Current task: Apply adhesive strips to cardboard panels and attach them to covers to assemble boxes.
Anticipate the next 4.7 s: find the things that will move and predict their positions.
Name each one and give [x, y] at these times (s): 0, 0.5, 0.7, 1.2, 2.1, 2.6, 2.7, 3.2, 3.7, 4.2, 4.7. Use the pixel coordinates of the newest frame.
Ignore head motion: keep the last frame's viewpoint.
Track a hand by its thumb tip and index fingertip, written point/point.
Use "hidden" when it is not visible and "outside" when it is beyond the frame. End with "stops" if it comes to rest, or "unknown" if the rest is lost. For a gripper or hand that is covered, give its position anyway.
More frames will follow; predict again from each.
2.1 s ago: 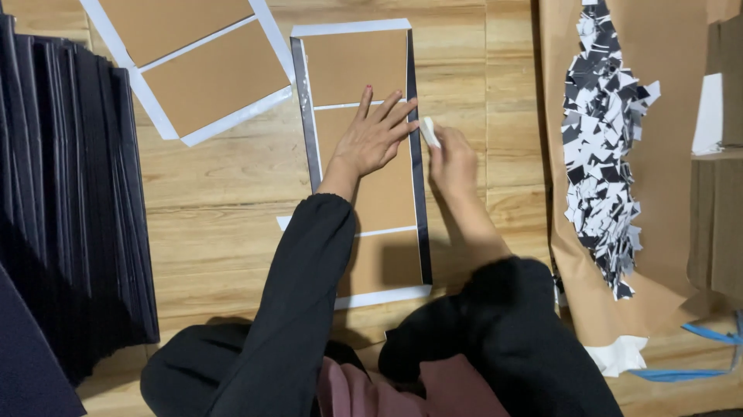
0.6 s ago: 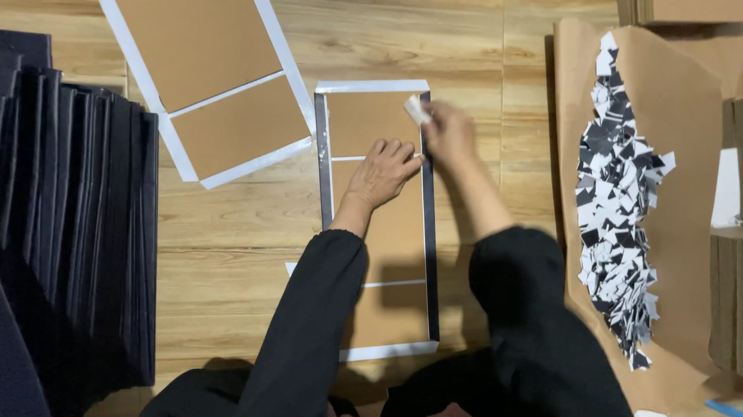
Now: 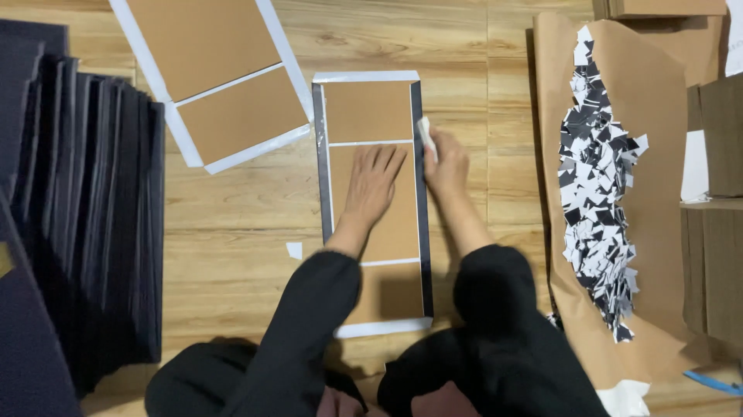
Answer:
navy box cover with three cardboard panels: [373, 204] [376, 204] [377, 207] [381, 211] [396, 215] [314, 250] [313, 245] [308, 241] [318, 250] [312, 253] [307, 253]
white flat folding tool: [427, 136] [401, 217] [431, 231] [438, 278] [525, 286] [525, 286] [525, 286] [511, 276] [440, 188] [438, 259] [443, 203]
left hand: [391, 174]/[404, 151] [383, 237]/[369, 200] [390, 264]/[377, 221] [379, 278]/[353, 240] [350, 219]/[329, 202] [394, 216]/[403, 199] [437, 234]/[455, 231] [437, 225]/[450, 225] [406, 259]/[438, 243] [413, 260]/[427, 245] [412, 257]/[429, 238]
right hand: [426, 146]/[428, 132] [405, 234]/[402, 221] [434, 248]/[436, 239] [440, 302]/[446, 290] [401, 318]/[401, 306] [435, 270]/[458, 256] [431, 264]/[450, 257] [508, 294]/[521, 277] [442, 197]/[445, 185] [443, 269]/[444, 265] [443, 210]/[446, 206]

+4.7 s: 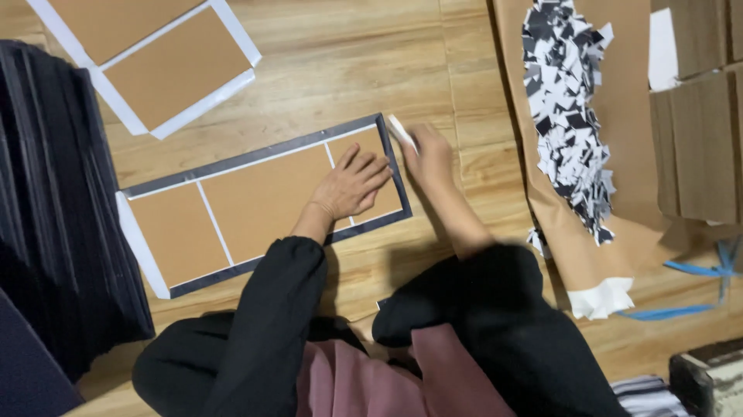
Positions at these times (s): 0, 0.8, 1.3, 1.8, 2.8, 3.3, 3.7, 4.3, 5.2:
navy box cover with three cardboard panels: [269, 205] [274, 215] [256, 200] [347, 138] [270, 199] [269, 204] [267, 204] [266, 199] [227, 292]
white flat folding tool: [402, 132] [373, 130] [499, 204] [537, 238] [511, 190] [412, 152] [395, 191] [374, 158] [409, 286]
left hand: [378, 192]/[392, 170] [385, 217]/[371, 140] [387, 173]/[389, 166] unknown
right hand: [402, 138]/[405, 134] [381, 138]/[384, 138] [488, 220]/[510, 195] [543, 195]/[499, 210] [494, 203]/[511, 196] [402, 153]/[410, 144] [398, 191]/[398, 189] [378, 168]/[383, 165] outside/[336, 389]

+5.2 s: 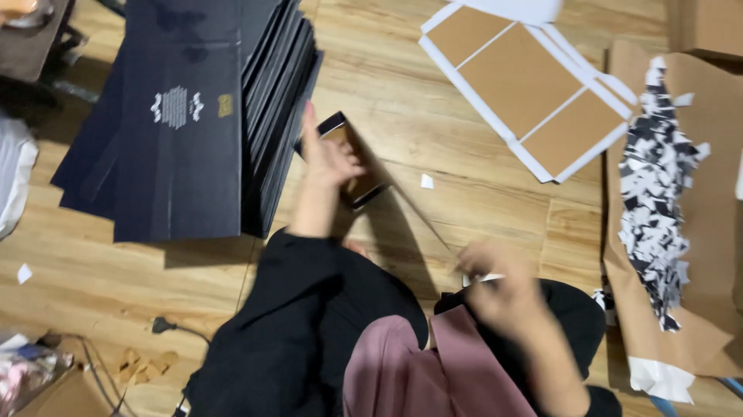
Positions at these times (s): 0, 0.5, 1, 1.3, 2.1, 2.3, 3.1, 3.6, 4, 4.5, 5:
navy box cover with three cardboard panels: [389, 185] [218, 89] [208, 125] [201, 114] [177, 117] stops
navy box cover with three cardboard panels: [520, 83] [520, 83] [520, 83] [522, 78] [521, 75] [502, 96] [435, 156] [437, 157] [427, 149] [412, 142] [414, 140]
small white paper scrap: [426, 181] [426, 181] [426, 181] [426, 181] [426, 181] [426, 181] [346, 199] [285, 214] [206, 276] stops
right hand: [468, 273]/[459, 259] [255, 270]/[253, 268] [301, 210]/[303, 176] [516, 157]/[527, 144] [560, 133]/[579, 144] [508, 166]/[525, 164] [461, 235]/[491, 222] [463, 234]/[492, 220] [456, 204]/[473, 188] [456, 212]/[473, 185] [468, 253]/[471, 247]

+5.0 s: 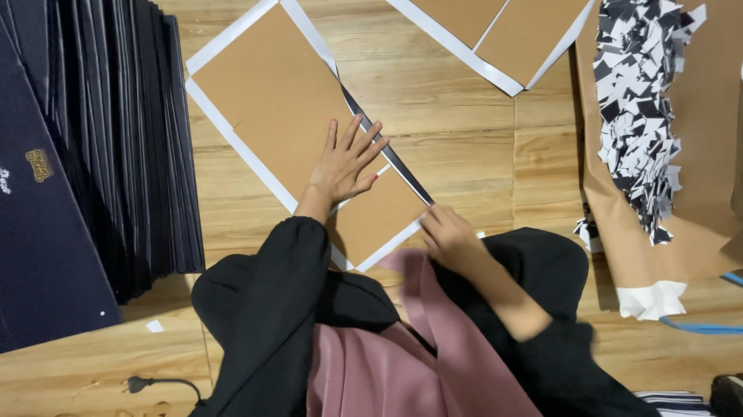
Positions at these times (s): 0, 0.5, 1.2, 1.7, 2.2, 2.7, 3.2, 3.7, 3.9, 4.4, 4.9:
white flat folding tool: [478, 236] [426, 167] [380, 153] [388, 161] [372, 154] [331, 124] [314, 91] [312, 32] [278, 29] [269, 19] [342, 112]
navy box cover with three cardboard panels: [308, 130] [303, 131] [311, 144] [300, 137] [298, 140] [291, 155] [292, 153] stops
left hand: [375, 177]/[389, 139] [370, 148]/[382, 127] [316, 97]/[336, 74] [353, 142]/[360, 119] [341, 133]/[349, 121] [318, 111]/[320, 71] [292, 90]/[299, 60] [291, 89]/[293, 67] [292, 87]/[293, 80] [292, 89]/[289, 84] [289, 94]/[288, 72]
right hand: [420, 231]/[423, 221] [423, 164]/[423, 158] [391, 168]/[378, 150] [393, 169]/[396, 165] [384, 162]/[381, 159] [348, 129]/[340, 125] [326, 101]/[328, 101] [320, 45]/[325, 41] [292, 45]/[292, 37] [281, 29]/[284, 23] [347, 119]/[350, 112]

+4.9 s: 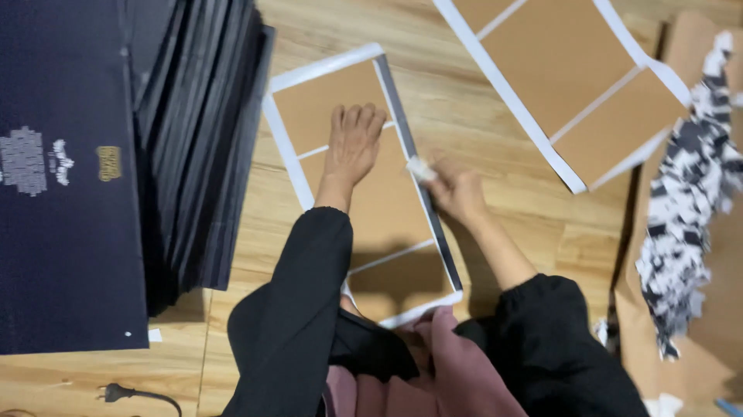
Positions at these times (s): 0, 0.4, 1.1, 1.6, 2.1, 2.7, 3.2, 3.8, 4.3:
white flat folding tool: [421, 170] [443, 265] [575, 304] [575, 304] [575, 304] [574, 286] [450, 252] [436, 279] [414, 188]
navy box cover with three cardboard panels: [362, 191] [365, 206] [411, 210] [452, 218] [390, 183] [387, 193] [378, 185] [377, 191] [371, 195]
left hand: [373, 136]/[381, 117] [388, 210]/[425, 157] [472, 260]/[480, 240] [376, 84]/[360, 59] [429, 189]/[457, 187] [435, 248]/[455, 210] [419, 215]/[440, 201] [404, 176]/[430, 158] [397, 155]/[414, 129]
right hand: [425, 178]/[430, 172] [451, 271]/[450, 269] [579, 294]/[578, 278] [559, 331]/[506, 269] [447, 255]/[469, 237] [566, 297]/[584, 294] [458, 264]/[452, 245] [457, 294]/[444, 279] [427, 202]/[422, 185]

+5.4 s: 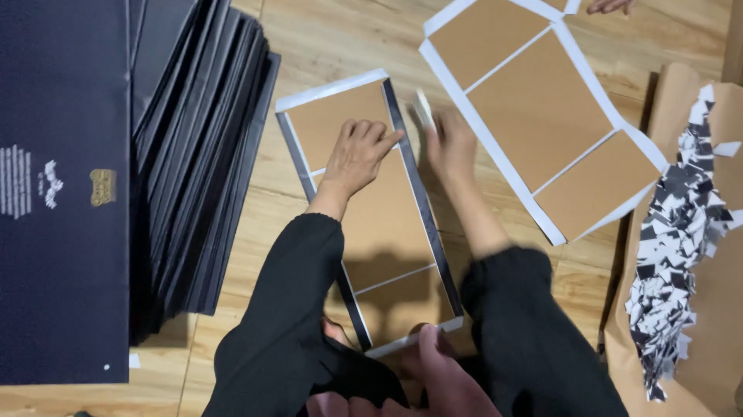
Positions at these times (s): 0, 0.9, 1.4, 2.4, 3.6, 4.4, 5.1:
white flat folding tool: [425, 111] [397, 110] [431, 258] hidden [474, 201] [472, 193] [619, 371]
navy box cover with three cardboard panels: [371, 214] [371, 216] [381, 212] [387, 264] [342, 247] [339, 256] [437, 284]
left hand: [387, 146]/[401, 135] [391, 145]/[388, 142] [389, 147]/[390, 119] [469, 245]/[461, 216] [455, 270]/[461, 247] [447, 265]/[452, 218] [503, 227]/[501, 221]
right hand: [429, 126]/[432, 118] [404, 124]/[407, 116] [441, 266]/[436, 255] [528, 300]/[529, 282] [467, 206]/[469, 203] [469, 198]/[468, 193] [559, 335]/[564, 306]

